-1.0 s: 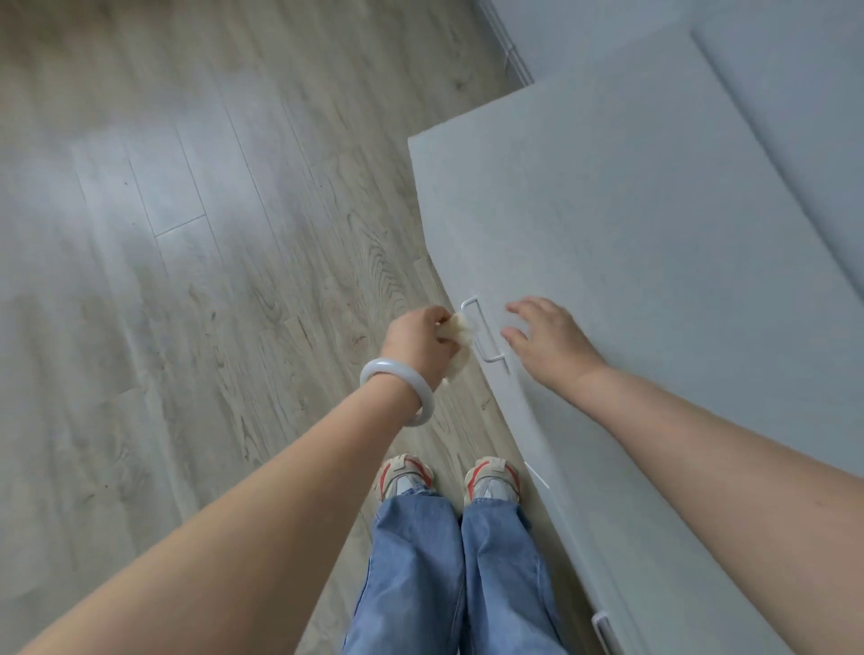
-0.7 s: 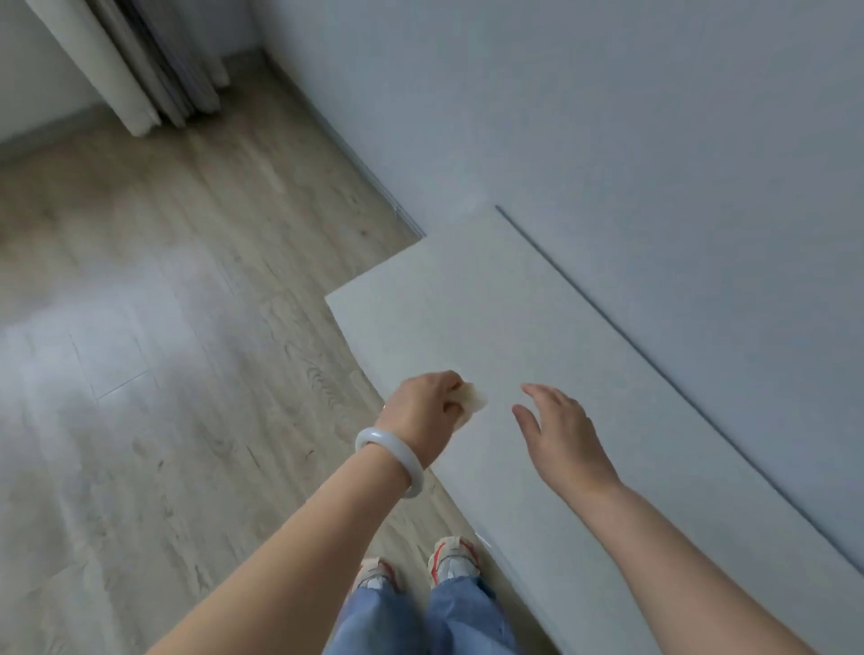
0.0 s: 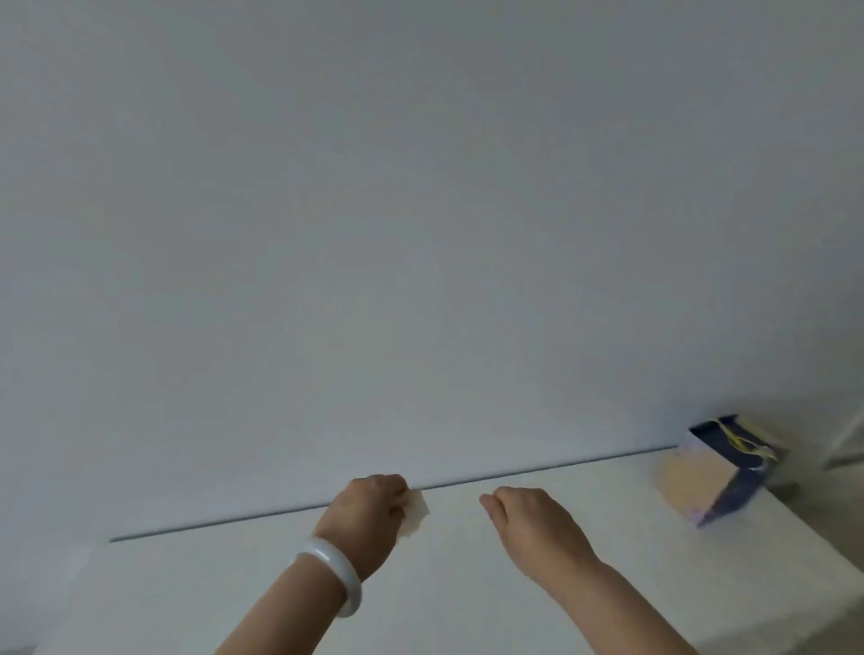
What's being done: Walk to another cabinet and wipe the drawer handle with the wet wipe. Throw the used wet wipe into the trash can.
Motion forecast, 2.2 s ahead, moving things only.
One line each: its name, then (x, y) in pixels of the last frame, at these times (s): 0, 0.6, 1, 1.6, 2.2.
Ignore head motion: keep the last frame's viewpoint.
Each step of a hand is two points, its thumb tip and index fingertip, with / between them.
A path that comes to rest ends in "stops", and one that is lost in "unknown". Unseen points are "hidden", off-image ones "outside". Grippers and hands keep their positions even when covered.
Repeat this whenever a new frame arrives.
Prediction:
crumpled cream wet wipe: (412, 511) outside outside outside outside
left hand: (391, 505)/(398, 519) outside outside outside outside
right hand: (485, 488)/(510, 525) outside outside outside outside

